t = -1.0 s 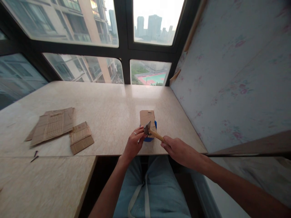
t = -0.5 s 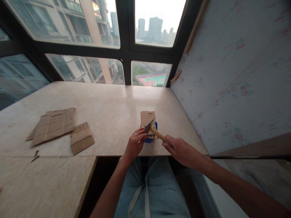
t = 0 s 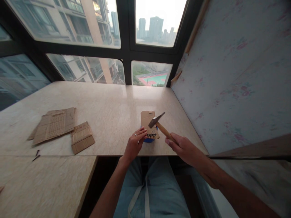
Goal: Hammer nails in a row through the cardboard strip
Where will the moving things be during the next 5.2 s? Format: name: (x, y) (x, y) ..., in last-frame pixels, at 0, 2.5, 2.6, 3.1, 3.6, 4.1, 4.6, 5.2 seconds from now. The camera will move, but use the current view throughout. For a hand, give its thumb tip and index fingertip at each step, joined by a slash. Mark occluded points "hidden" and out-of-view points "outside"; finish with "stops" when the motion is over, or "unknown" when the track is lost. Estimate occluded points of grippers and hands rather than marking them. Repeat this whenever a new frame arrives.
hammer with wooden handle: (163, 130) hidden hidden (179, 148) (177, 148) (175, 146) (175, 146) (159, 139)
small dark nail: (36, 158) (100, 136) (111, 135) (144, 134) (146, 135) stops
left hand: (146, 137)/(149, 133) (106, 136)/(106, 136) (115, 135)/(116, 135) (145, 134)/(144, 133) (146, 134)/(146, 133) (145, 135)/(146, 134) (144, 135)/(146, 134) (144, 136)/(147, 135)

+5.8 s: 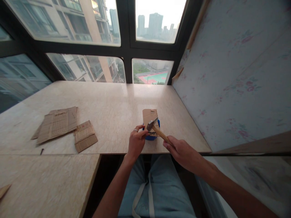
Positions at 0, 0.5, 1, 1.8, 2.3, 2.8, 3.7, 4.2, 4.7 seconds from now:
hammer with wooden handle: (161, 134) (160, 133) (160, 135) (159, 135) (159, 134) (163, 132) (170, 137) hidden hidden
left hand: (146, 133)/(150, 133) (147, 133)/(150, 134) (146, 133)/(150, 133) (146, 134)/(150, 133) (146, 134)/(150, 132) (147, 134)/(149, 131) (61, 154)/(60, 151) (40, 157)/(40, 157) (44, 147)/(46, 147)
right hand: (165, 144)/(167, 149) (165, 144)/(167, 149) (165, 144)/(166, 148) (165, 144)/(166, 147) (166, 144)/(167, 148) (167, 141)/(170, 146) (172, 149)/(173, 153) unknown

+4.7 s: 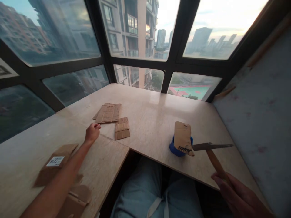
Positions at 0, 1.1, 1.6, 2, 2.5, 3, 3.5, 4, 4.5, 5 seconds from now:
hammer with wooden handle: hidden (220, 170) (216, 168) (213, 164) (212, 155) (210, 156) (211, 158) stops
small dark nail: (98, 126) (177, 144) (177, 144) (177, 145) (177, 145) (171, 137) (171, 138) (176, 140) (179, 143) (177, 144)
left hand: (100, 126)/(101, 126) (176, 144)/(178, 143) (175, 143)/(178, 144) (174, 143)/(178, 145) (174, 144)/(177, 146) (171, 139)/(169, 142) (170, 139)/(168, 137) (176, 142)/(176, 141) (178, 144)/(179, 142) (176, 144)/(178, 143)

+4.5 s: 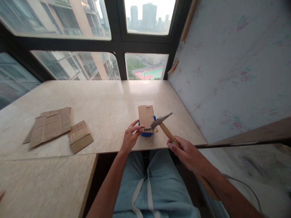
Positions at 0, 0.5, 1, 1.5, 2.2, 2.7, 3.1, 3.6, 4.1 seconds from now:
hammer with wooden handle: (167, 131) (167, 131) (167, 132) (166, 132) (156, 130) (153, 133) (153, 134) (153, 131) (152, 132)
right hand: (169, 143)/(169, 148) (168, 142)/(168, 147) (169, 143)/(169, 147) (168, 142)/(168, 147) (160, 141)/(162, 146) (158, 143)/(158, 146) (159, 143)/(159, 146) (159, 142)/(158, 143) (160, 142)/(159, 143)

